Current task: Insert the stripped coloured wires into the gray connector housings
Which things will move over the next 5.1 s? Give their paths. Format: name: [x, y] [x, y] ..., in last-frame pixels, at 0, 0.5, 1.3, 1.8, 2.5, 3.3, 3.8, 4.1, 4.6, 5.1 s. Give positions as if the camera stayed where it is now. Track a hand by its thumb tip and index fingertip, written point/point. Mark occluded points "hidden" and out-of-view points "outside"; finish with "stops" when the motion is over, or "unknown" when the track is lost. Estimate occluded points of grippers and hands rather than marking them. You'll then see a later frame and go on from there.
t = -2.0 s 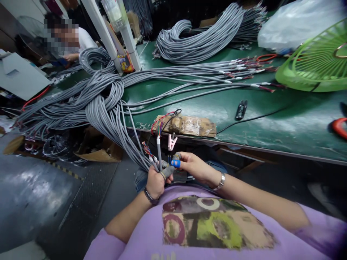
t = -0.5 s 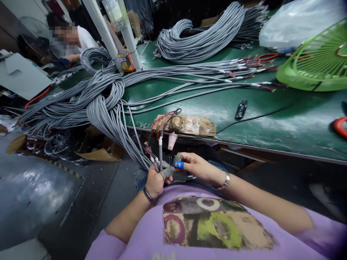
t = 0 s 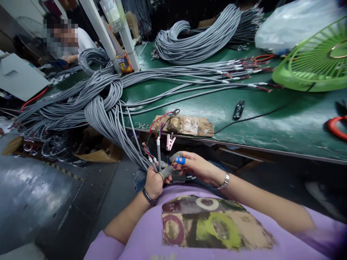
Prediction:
bunch of gray cables with stripped coloured wires: [158, 163] [155, 162] [156, 163] [155, 163] [154, 163] [152, 157] [154, 155] [154, 156] [153, 161] [162, 165]
left hand: [172, 166]/[169, 173] [170, 165]/[167, 171] [171, 165]/[168, 172] [170, 165]/[167, 172] [168, 165]/[166, 171] [167, 156]/[166, 165] [169, 152]/[168, 162] [169, 152]/[168, 163] [167, 161]/[165, 169] [176, 168]/[172, 176]
right hand: [175, 160]/[176, 162] [173, 166]/[176, 165] [171, 166]/[175, 159] [174, 162]/[175, 156] [173, 157]/[174, 158] [173, 137]/[168, 146] [174, 134]/[168, 144] [174, 133]/[168, 142] [173, 154]/[173, 160] [168, 162]/[173, 164]

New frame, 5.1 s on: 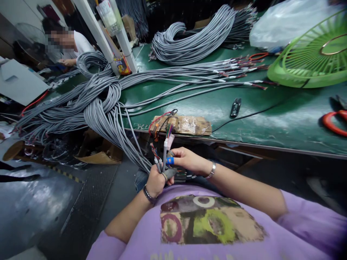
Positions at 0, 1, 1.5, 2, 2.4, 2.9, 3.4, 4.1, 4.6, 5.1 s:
bunch of gray cables with stripped coloured wires: [162, 165] [155, 160] [151, 158] [154, 156] [150, 159] [152, 158] [152, 160] [154, 162] [151, 160] [153, 156]
left hand: [175, 167]/[171, 175] [170, 159]/[168, 168] [166, 157]/[166, 165] [169, 153]/[169, 162] [163, 156]/[165, 163] [166, 153]/[167, 160] [166, 156]/[168, 163] [169, 161]/[170, 168] [166, 158]/[167, 165] [168, 153]/[169, 160]
right hand: [167, 162]/[172, 163] [169, 158]/[173, 158] [174, 132]/[168, 142] [173, 130]/[166, 140] [169, 137]/[166, 143] [172, 131]/[166, 140] [173, 134]/[166, 147] [172, 151]/[175, 157] [173, 139]/[171, 146] [174, 132]/[168, 145]

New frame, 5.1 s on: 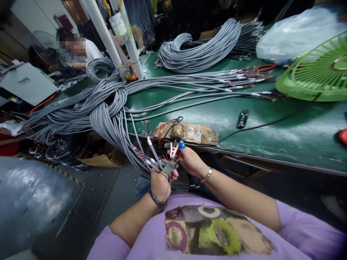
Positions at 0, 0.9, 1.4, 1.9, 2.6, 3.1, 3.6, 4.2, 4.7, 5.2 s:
bunch of gray cables with stripped coloured wires: [157, 164] [153, 166] [158, 164] [157, 164] [154, 165] [157, 165] [157, 168] [161, 172] [156, 171] [153, 167]
left hand: [173, 161]/[173, 169] [168, 164]/[169, 169] [172, 160]/[174, 168] [172, 162]/[174, 169] [168, 161]/[169, 166] [170, 162]/[171, 167] [170, 165]/[171, 169] [175, 173]/[175, 180] [169, 169]/[171, 176] [170, 164]/[171, 169]

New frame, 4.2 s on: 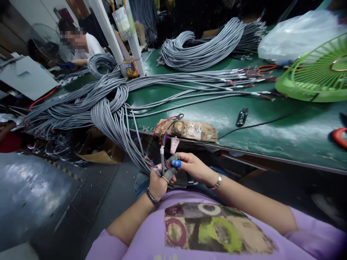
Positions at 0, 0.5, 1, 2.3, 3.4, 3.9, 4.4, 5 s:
bunch of gray cables with stripped coloured wires: [161, 167] [157, 166] [154, 161] [158, 165] [166, 173] [161, 170] stops
left hand: [174, 168]/[174, 174] [169, 164]/[170, 171] [170, 158]/[171, 164] [171, 164]/[176, 168] [177, 172]/[181, 169] [174, 170]/[176, 176] [178, 169]/[176, 178] [177, 169]/[175, 170]
right hand: [173, 163]/[173, 166] [172, 162]/[175, 163] [180, 141]/[175, 150] [188, 150]/[184, 153] [175, 183]/[175, 189] [179, 168]/[179, 169] [175, 167]/[179, 168] [178, 163]/[181, 165]

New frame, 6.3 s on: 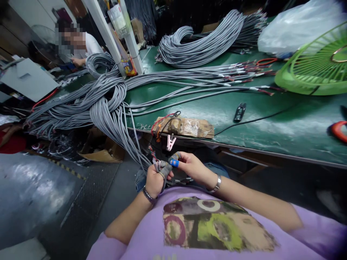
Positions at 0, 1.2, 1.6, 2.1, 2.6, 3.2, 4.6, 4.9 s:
bunch of gray cables with stripped coloured wires: [158, 165] [158, 167] [157, 167] [155, 166] [154, 167] [165, 171] [151, 165] [150, 164]
left hand: [171, 165]/[172, 172] [172, 167]/[169, 173] [172, 168]/[169, 175] [169, 165]/[169, 172] [169, 166]/[167, 172] [179, 173]/[175, 177] [165, 162]/[164, 168] [164, 161]/[163, 166]

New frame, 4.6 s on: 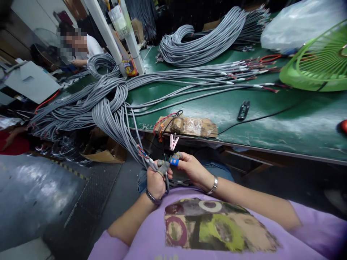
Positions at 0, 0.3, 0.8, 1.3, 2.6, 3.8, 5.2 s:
bunch of gray cables with stripped coloured wires: [154, 165] [153, 164] [154, 158] [159, 155] [155, 159] [153, 160] [157, 157]
left hand: [168, 162]/[168, 168] [167, 161]/[166, 166] [171, 158]/[169, 163] [174, 156]/[172, 161] [170, 155]/[170, 160] [168, 160]/[166, 164] [171, 157]/[169, 161]
right hand: [171, 160]/[174, 163] [175, 156]/[175, 159] [176, 138]/[171, 148] [176, 133]/[169, 141] [175, 136]/[172, 144] [174, 138]/[172, 144] [175, 133]/[171, 140]

